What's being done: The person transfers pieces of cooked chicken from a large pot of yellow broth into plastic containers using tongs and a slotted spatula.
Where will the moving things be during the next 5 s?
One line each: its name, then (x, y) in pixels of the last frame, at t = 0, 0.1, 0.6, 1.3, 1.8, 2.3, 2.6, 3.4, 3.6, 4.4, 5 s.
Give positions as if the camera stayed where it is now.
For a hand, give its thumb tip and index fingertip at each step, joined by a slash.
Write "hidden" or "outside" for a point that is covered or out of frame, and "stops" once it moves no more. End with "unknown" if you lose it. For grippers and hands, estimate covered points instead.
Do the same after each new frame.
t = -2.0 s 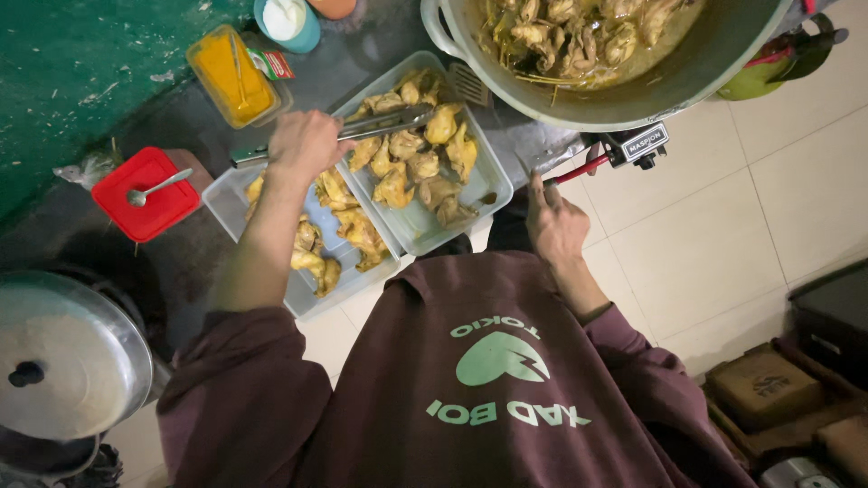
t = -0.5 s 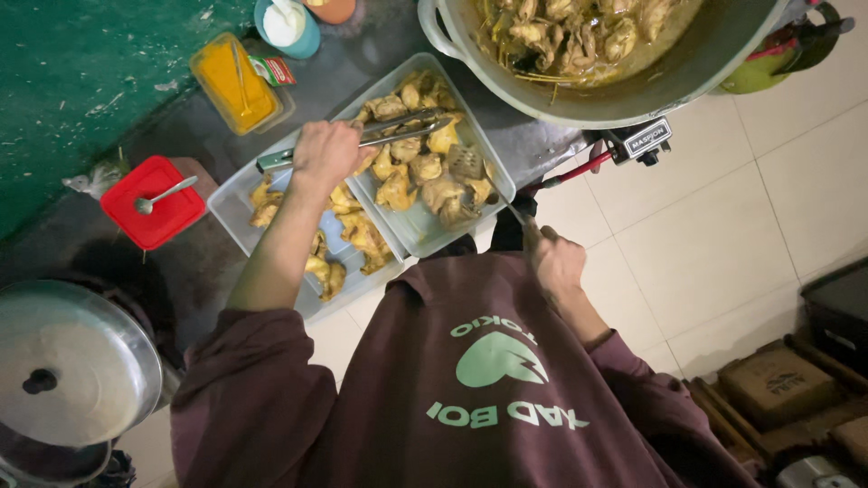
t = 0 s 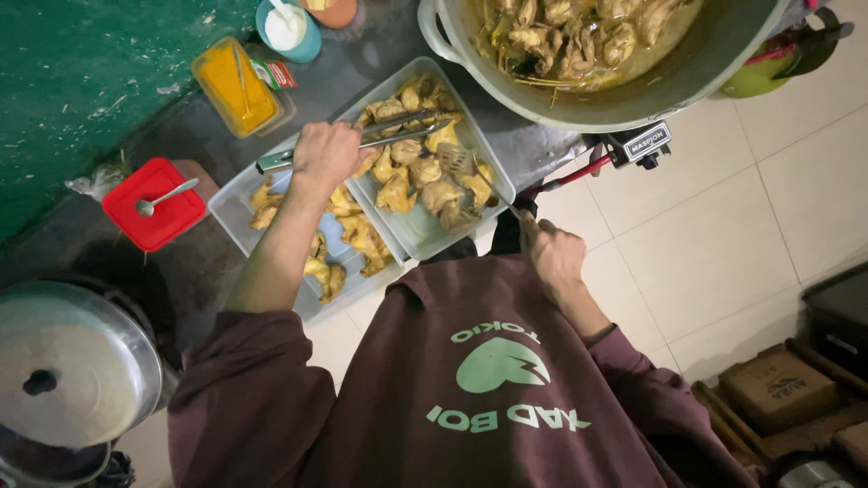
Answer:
metal tongs with green trim: (364, 137) (362, 135) (360, 173) (405, 194) (407, 197) (381, 201) (401, 208) (415, 239) (419, 238) (442, 241) (432, 264)
slotted spatula with green handle: (499, 197) (500, 193) (546, 221) (498, 228) (468, 206) (523, 226) (516, 228) (523, 209) (525, 196) (523, 184) (524, 182)
left hand: (372, 154)/(355, 137) (370, 148)/(354, 133) (371, 189)/(348, 178) (411, 211)/(393, 197) (408, 216)/(394, 203) (389, 217)/(370, 197) (409, 226)/(385, 222) (427, 247)/(402, 248) (431, 252)/(412, 259) (437, 259)/(448, 263) (428, 273)/(421, 272)
right hand: (537, 240)/(528, 227) (534, 237)/(528, 224) (582, 265)/(572, 250) (491, 258)/(500, 247) (469, 226)/(465, 209) (557, 255)/(554, 247) (538, 257)/(535, 249) (551, 226)/(547, 219) (555, 201)/(551, 195) (543, 176)/(535, 171) (549, 162)/(546, 162)

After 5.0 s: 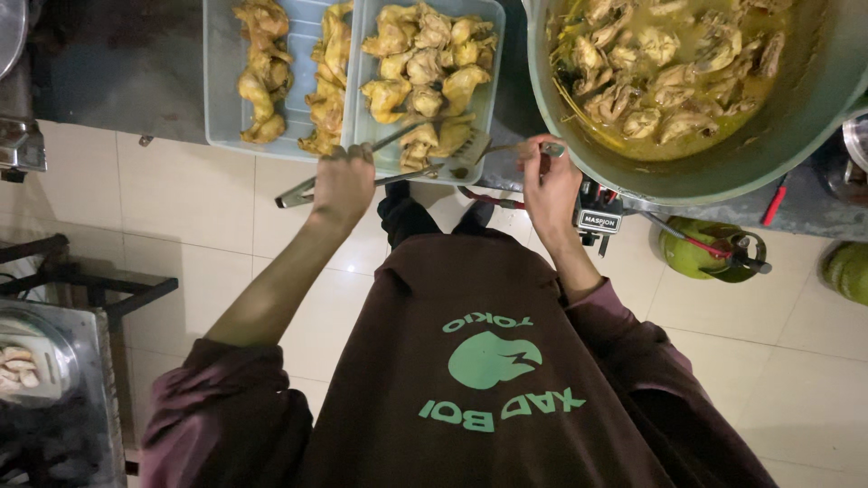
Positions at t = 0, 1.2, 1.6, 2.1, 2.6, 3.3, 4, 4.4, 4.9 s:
metal tongs with green trim: (372, 165) (374, 154) (372, 157) (361, 150) (361, 156) (363, 160) (380, 167) (375, 164) (378, 145)
slotted spatula with green handle: (502, 148) (527, 179) (528, 162) (488, 193) (492, 168) (493, 159) (503, 155) stops
yellow chicken leg piece: (453, 136) (451, 125) (470, 110) (461, 106) (457, 115) (467, 93) (474, 92) (478, 93) (480, 87)
left hand: (362, 168)/(357, 165) (373, 173)/(370, 154) (375, 169)/(368, 144) (364, 156)/(359, 139) (361, 162)/(359, 144) (370, 179)/(343, 150) (380, 186)/(362, 170) (370, 181)/(361, 167) (369, 168)/(360, 147)
right hand: (532, 147)/(530, 145) (567, 184)/(565, 185) (553, 173)/(552, 169) (506, 238)/(508, 235) (513, 198)/(506, 204) (514, 201)/(505, 201) (525, 205)/(521, 199) stops

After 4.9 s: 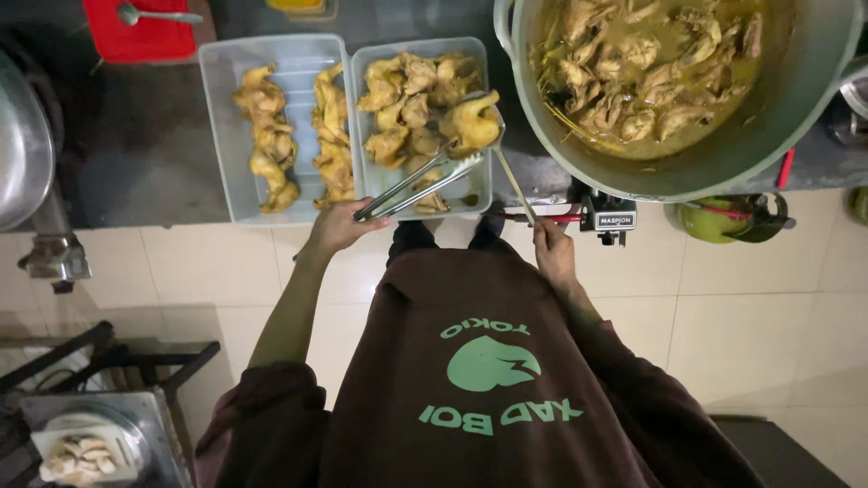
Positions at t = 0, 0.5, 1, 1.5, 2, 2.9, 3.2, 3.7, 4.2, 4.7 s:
metal tongs with green trim: (391, 201) (378, 190) (374, 186) (377, 186) (381, 188) (396, 194) (405, 168) (508, 163) (640, 265) (804, 234)
slotted spatula with green handle: (511, 179) (504, 182) (507, 178) (524, 171) (500, 185) (521, 207) (511, 211) (507, 174) (499, 236) (538, 187)
left hand: (387, 225)/(374, 205) (373, 209)/(364, 191) (373, 198)/(365, 184) (384, 201)/(371, 188) (388, 202)/(373, 186) (390, 231)/(370, 216) (414, 212)/(392, 196) (569, 258)/(548, 219) (572, 301)/(575, 308) (543, 238)/(539, 246)
right hand: (539, 226)/(532, 223) (524, 231)/(520, 225) (527, 235)/(530, 232) (535, 235)/(539, 227) (536, 251)/(534, 256) (543, 260)/(539, 266) (543, 258)/(544, 250) (532, 266)/(543, 255) (546, 331)/(541, 328) (720, 315)/(709, 310)

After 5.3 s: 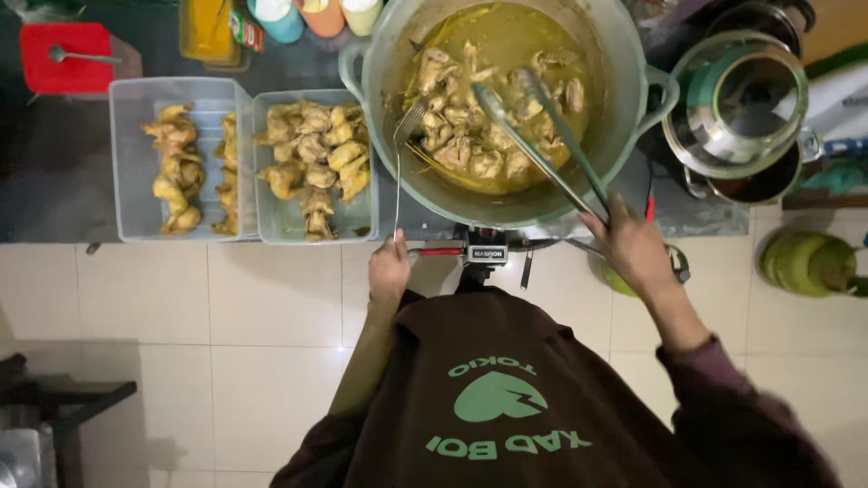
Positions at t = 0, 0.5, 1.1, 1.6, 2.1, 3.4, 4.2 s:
metal tongs with green trim: (559, 156) (485, 102) (488, 111) (543, 183) (544, 224) (544, 223) (506, 229)
slotted spatula with green handle: (399, 183) (382, 189) (368, 177) (396, 175) (419, 185) (443, 202) (385, 184)
browned chicken piece: (437, 70) (437, 70) (446, 53) (542, 89) (521, 140) (514, 136) (479, 154)
left hand: (400, 234)/(400, 251) (394, 248)/(400, 263) (369, 231)/(375, 251) (385, 227)/(387, 243) (411, 239)/(412, 254) (433, 249)/(443, 268) (376, 238)/(390, 255)
right hand: (582, 215)/(610, 204) (495, 134)/(535, 133) (513, 123)/(515, 162) (546, 256)/(563, 257) (546, 288)/(573, 277) (563, 284)/(543, 293) (530, 291)/(514, 301)

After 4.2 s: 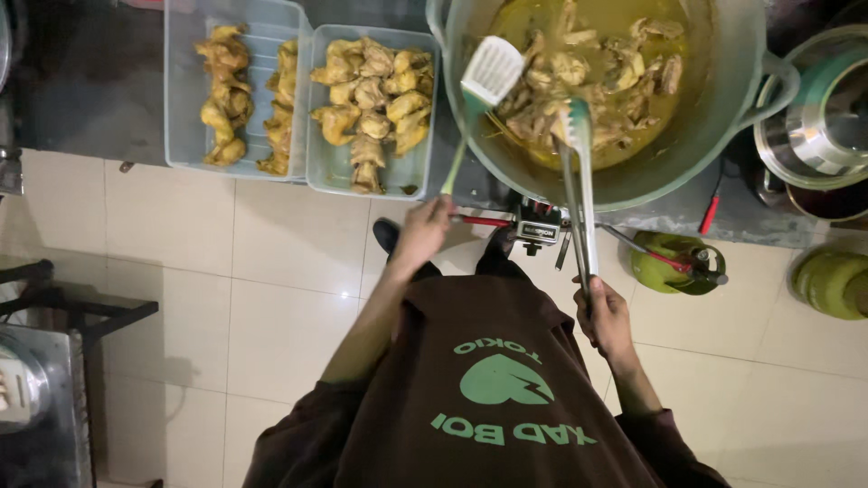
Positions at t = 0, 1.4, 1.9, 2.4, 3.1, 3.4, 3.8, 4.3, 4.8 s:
metal tongs with green trim: (580, 210) (422, 197) (427, 198) (429, 191) (421, 190) (426, 185) (423, 193) (431, 190) (422, 186)
slotted spatula with green handle: (464, 142) (313, 128) (320, 140) (336, 166) (325, 172) (327, 171) (327, 168) stops
browned chicken piece: (566, 125) (386, 173) (394, 174) (399, 170) (384, 178) (387, 176) (386, 178) (397, 175) (392, 173)
left hand: (446, 200)/(455, 219) (308, 183)/(324, 198) (314, 193)/(330, 207) (326, 214)/(339, 226) (318, 223)/(331, 233) (318, 220)/(332, 230) stops
right hand: (597, 278)/(574, 285) (449, 230)/(472, 222) (464, 229)/(480, 222) (452, 220)/(474, 225) (457, 218)/(476, 224) (450, 200)/(472, 208) (468, 221)/(474, 224) (475, 211)/(481, 216) (446, 215)/(478, 216)

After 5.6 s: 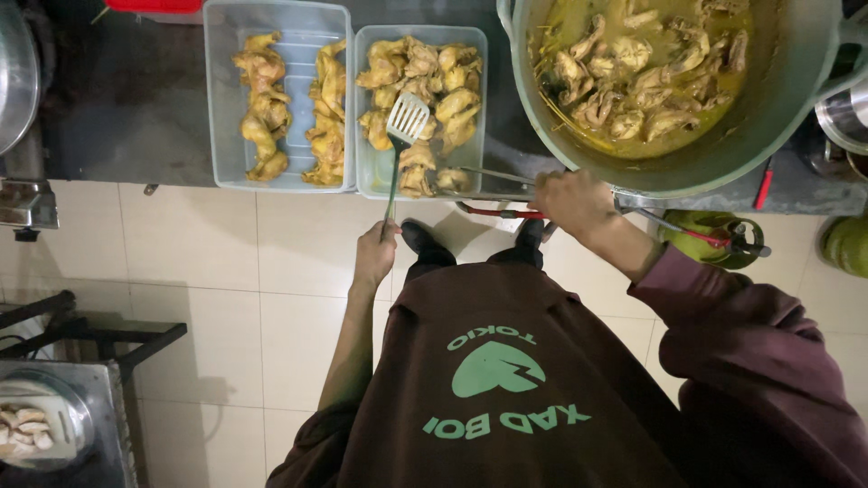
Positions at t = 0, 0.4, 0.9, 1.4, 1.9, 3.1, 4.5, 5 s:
metal tongs with green trim: (509, 187) (515, 188) (557, 200) (771, 166) (773, 85) (693, 50) (700, 186) (723, 173)
slotted spatula with green handle: (396, 171) (399, 168) (414, 159) (520, 119) (549, 135) (553, 132) (609, 168) (611, 157)
pale chicken wing piece: (637, 14) (637, 14) (637, 14) (637, 14) (637, 14) outside (659, 92) (721, 73)
left hand: (391, 226)/(401, 233) (394, 221)/(404, 230) (403, 203)/(415, 215) (496, 182)/(505, 202) (533, 191)/(538, 213) (545, 187)/(550, 209) (597, 215)/(600, 232) (601, 213)/(601, 230)
right hand: (544, 203)/(557, 196) (535, 218)/(566, 204) (596, 271)/(594, 261) (778, 237)/(746, 246) (798, 133)/(822, 133) (708, 81)/(730, 99) (734, 227)/(693, 236) (714, 239)/(742, 228)

